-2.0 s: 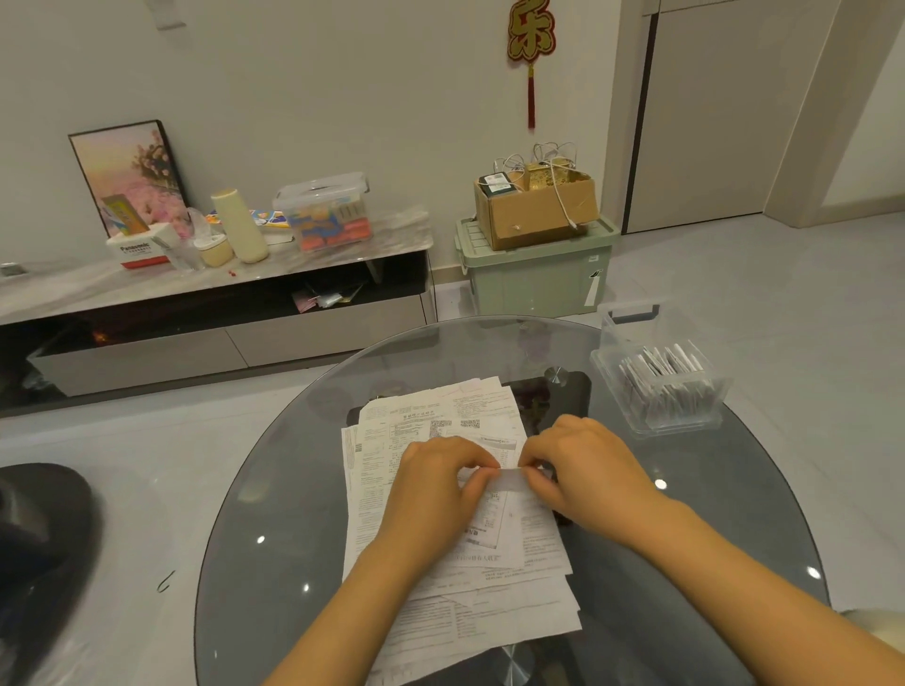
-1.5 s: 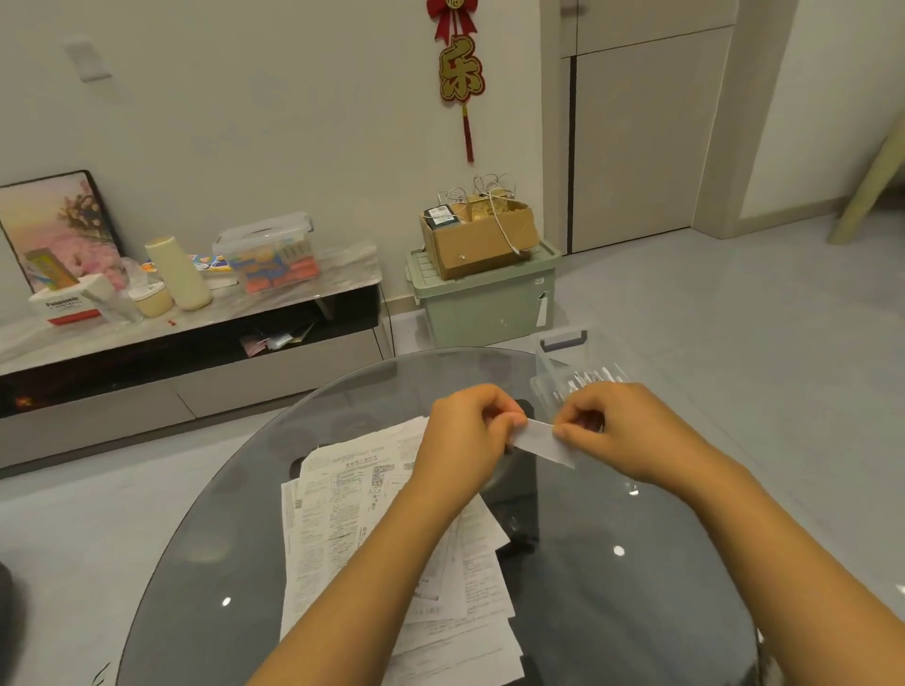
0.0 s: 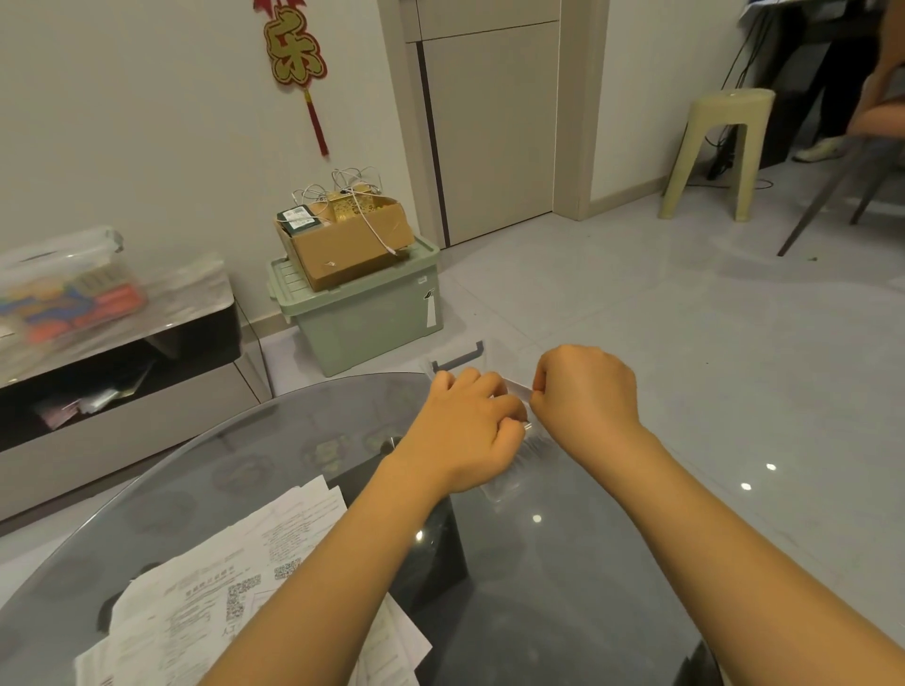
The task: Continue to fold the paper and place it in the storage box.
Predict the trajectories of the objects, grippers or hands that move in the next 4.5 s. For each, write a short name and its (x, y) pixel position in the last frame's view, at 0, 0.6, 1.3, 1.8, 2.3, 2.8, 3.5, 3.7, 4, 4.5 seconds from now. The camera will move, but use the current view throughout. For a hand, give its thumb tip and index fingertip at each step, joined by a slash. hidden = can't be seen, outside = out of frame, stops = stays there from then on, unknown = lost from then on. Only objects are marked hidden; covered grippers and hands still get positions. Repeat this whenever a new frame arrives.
small folded white paper slip: (529, 419) (536, 409) (476, 425) hidden hidden hidden hidden hidden hidden hidden
clear plastic storage box: (492, 417) (496, 418) (443, 447) (414, 475) stops
left hand: (510, 408)/(527, 414) (516, 402)/(542, 395) (459, 451)/(476, 428) (397, 506)/(414, 462) outside/(278, 661) outside outside/(267, 621) outside/(311, 662) outside/(293, 679) outside/(319, 662)
right hand: (550, 379)/(542, 383) (532, 393)/(537, 393) (487, 409)/(476, 406) (427, 474)/(420, 457) outside/(312, 680) outside outside/(284, 642) outside/(299, 664) outside outside

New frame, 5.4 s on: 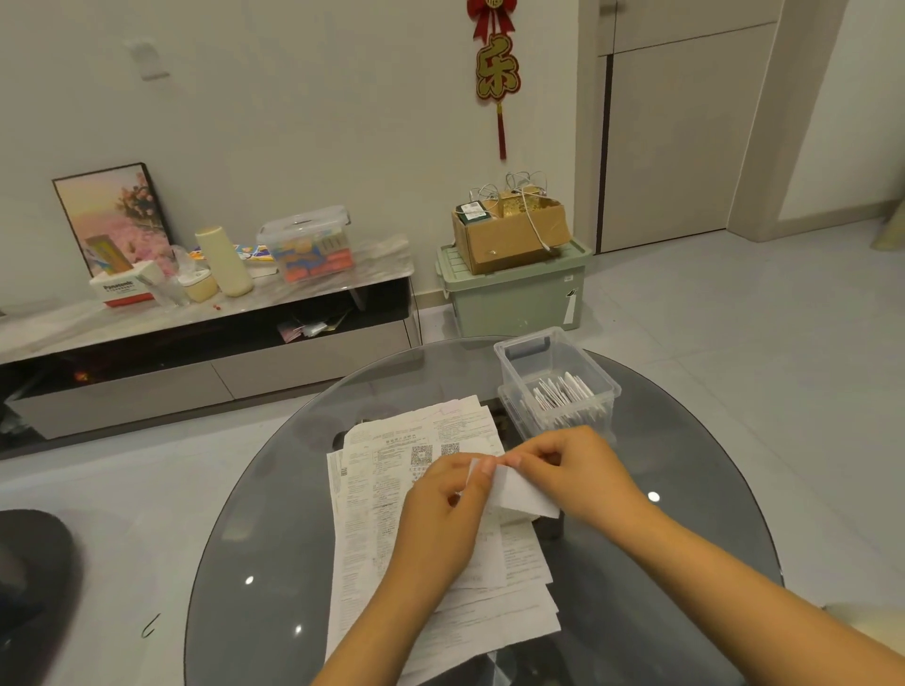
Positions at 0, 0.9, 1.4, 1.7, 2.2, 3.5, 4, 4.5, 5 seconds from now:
small white printed receipt: (515, 488) (538, 389) (606, 348) (597, 344) (586, 365) (570, 378) hidden hidden hidden
left hand: (489, 461)/(509, 464) (531, 383)/(530, 353) (581, 383)/(603, 380) (586, 384)/(602, 390) (572, 383)/(595, 395) (540, 383)/(572, 371) (473, 561)/(479, 496) (466, 600)/(475, 511) (454, 573)/(466, 507)
right hand: (507, 452)/(497, 460) (545, 386)/(538, 378) (622, 348)/(618, 351) (608, 342)/(609, 350) (605, 359)/(602, 364) (573, 366)/(572, 367) (498, 471)/(494, 470) (484, 586)/(466, 540) (477, 547)/(471, 543)

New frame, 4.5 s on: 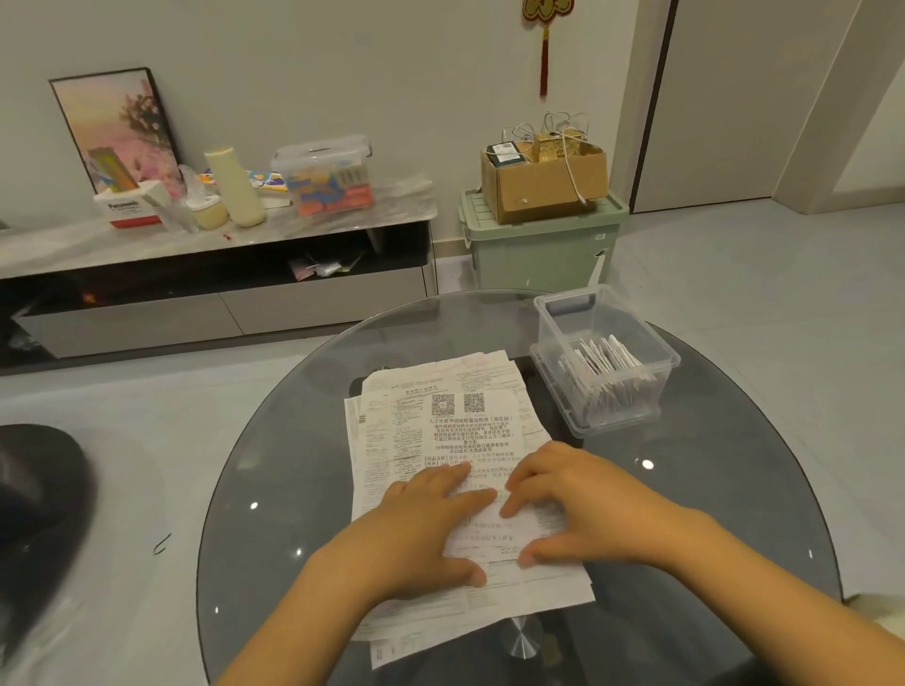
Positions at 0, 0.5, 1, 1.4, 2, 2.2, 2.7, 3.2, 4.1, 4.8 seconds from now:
white receipt with two QR codes: (478, 470) (473, 474) (479, 486) (486, 478) (490, 489) (490, 484) (491, 466) (478, 461) (486, 492) (476, 468)
left hand: (489, 565)/(502, 475) (478, 537)/(491, 470) (475, 494)/(464, 486) (481, 499)/(454, 399) (485, 522)/(485, 471) (480, 502)/(485, 471) (476, 462)/(471, 453) (458, 474)/(445, 436) (515, 511)/(508, 476) (496, 481)/(479, 419)
right hand: (510, 554)/(491, 504) (506, 515)/(496, 508) (512, 463)/(523, 476) (501, 501)/(499, 411) (504, 516)/(482, 469) (506, 505)/(488, 481) (494, 465)/(491, 446) (511, 460)/(487, 409) (504, 485)/(496, 481) (477, 482)/(466, 417)

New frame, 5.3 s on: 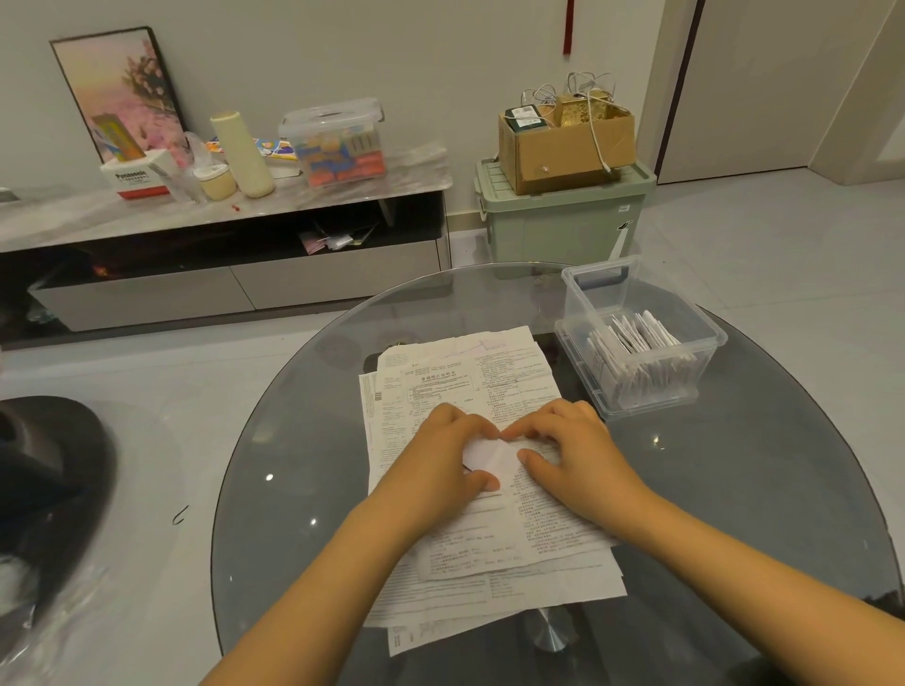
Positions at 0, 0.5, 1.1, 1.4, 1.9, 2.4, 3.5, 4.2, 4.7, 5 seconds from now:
white receipt with two QR codes: (492, 457) (495, 466) (519, 423) (545, 401) (675, 280) (685, 297) (685, 330) hidden hidden hidden
left hand: (502, 474)/(504, 424) (491, 457)/(497, 447) (500, 406)/(507, 409) (522, 375)/(533, 383) (649, 284)/(657, 266) (682, 329)/(688, 336) (672, 325)/(691, 331) (593, 395)/(615, 357) (557, 531)/(559, 451) (557, 556)/(558, 448)
right hand: (514, 446)/(498, 429) (493, 478)/(493, 465) (540, 409)/(542, 418) (567, 388)/(565, 391) (708, 290)/(706, 292) (718, 295)/(707, 299) (707, 310)/(704, 323) (622, 371)/(614, 367) (569, 491)/(547, 455) (582, 553)/(536, 459)

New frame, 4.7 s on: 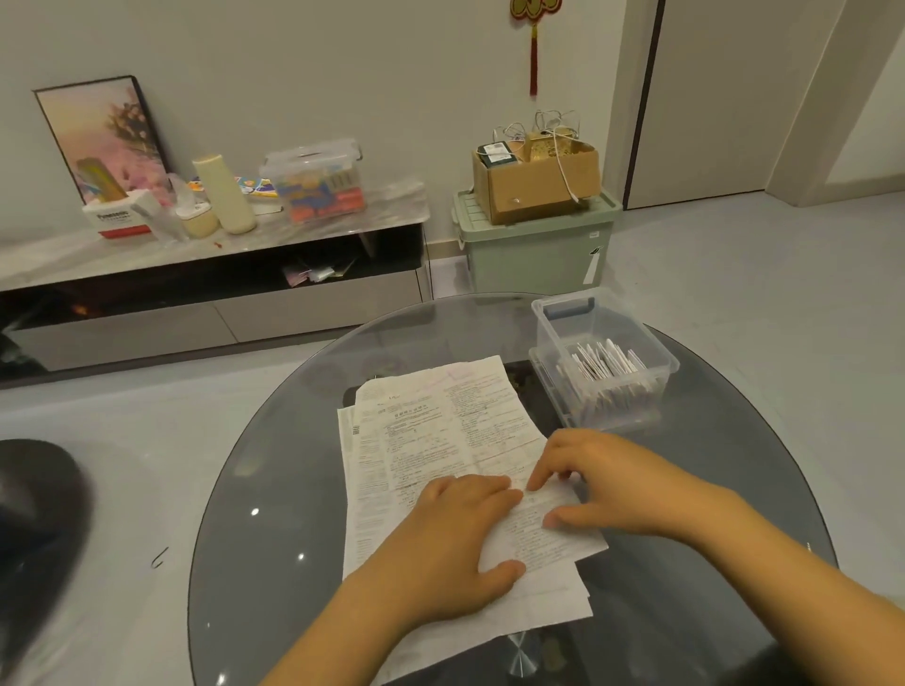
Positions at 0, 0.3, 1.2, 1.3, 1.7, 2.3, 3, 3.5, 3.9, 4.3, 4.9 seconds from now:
white two-column printed leaflet: (470, 467) (469, 466) (463, 459) (461, 457) (477, 485) (481, 473) (484, 483) (460, 472) (495, 463) (492, 469) (489, 474)
left hand: (527, 557)/(528, 478) (528, 582)/(527, 475) (476, 522)/(495, 512) (464, 507)/(464, 530) (451, 475)/(410, 510) (461, 503)/(402, 391) (481, 526)/(484, 448) (511, 492)/(524, 460) (489, 470)/(528, 478) (467, 480)/(443, 417) (461, 511)/(456, 426)
right hand: (537, 518)/(517, 483) (551, 578)/(506, 488) (525, 527)/(520, 506) (524, 519)/(523, 504) (522, 456)/(520, 457) (514, 487)/(529, 420) (535, 506)/(516, 457) (530, 483)/(495, 453) (531, 473)/(523, 451) (515, 476)/(514, 412) (516, 494)/(503, 413)

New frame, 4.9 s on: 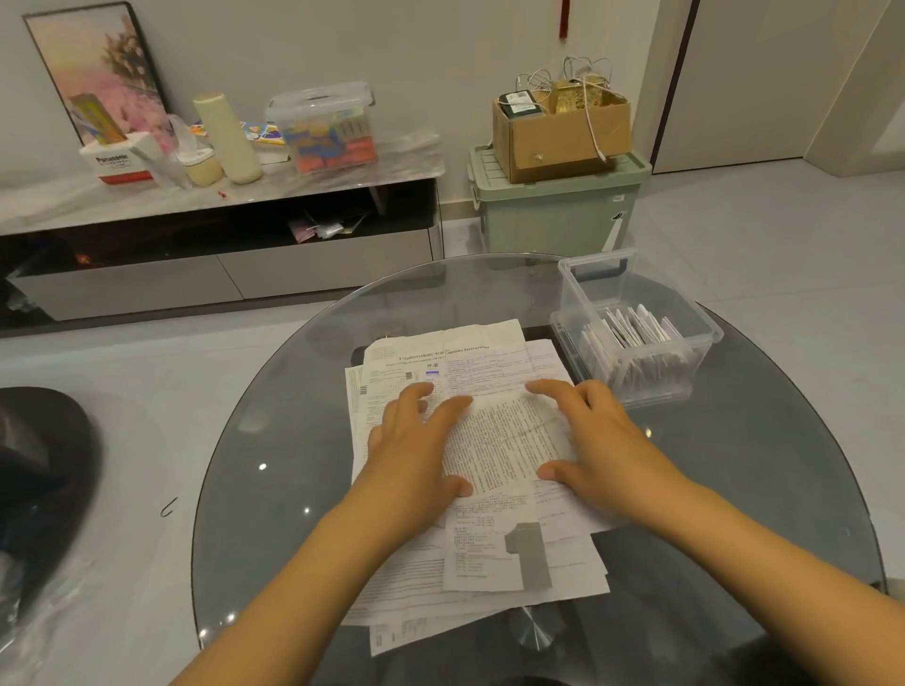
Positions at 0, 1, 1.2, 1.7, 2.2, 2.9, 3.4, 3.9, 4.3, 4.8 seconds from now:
white two-column printed leaflet: (502, 441) (490, 445) (490, 439) (501, 443) (504, 447) (502, 445) (493, 434) (487, 441) (486, 439) (532, 388)
left hand: (474, 478)/(472, 390) (470, 453)/(478, 438) (473, 442)/(469, 424) (503, 461)/(476, 374) (474, 450)/(477, 427) (514, 471)/(507, 444) (484, 437)/(489, 419) (493, 449)/(479, 427) (494, 432)/(479, 431) (505, 372)/(522, 374)
right hand: (533, 463)/(524, 378) (531, 447)/(533, 455) (525, 451)/(526, 444) (512, 466)/(504, 396) (519, 477)/(512, 407) (516, 453)/(509, 447) (499, 434)/(491, 395) (497, 452)/(487, 429) (503, 440)/(493, 443) (551, 375)/(532, 371)

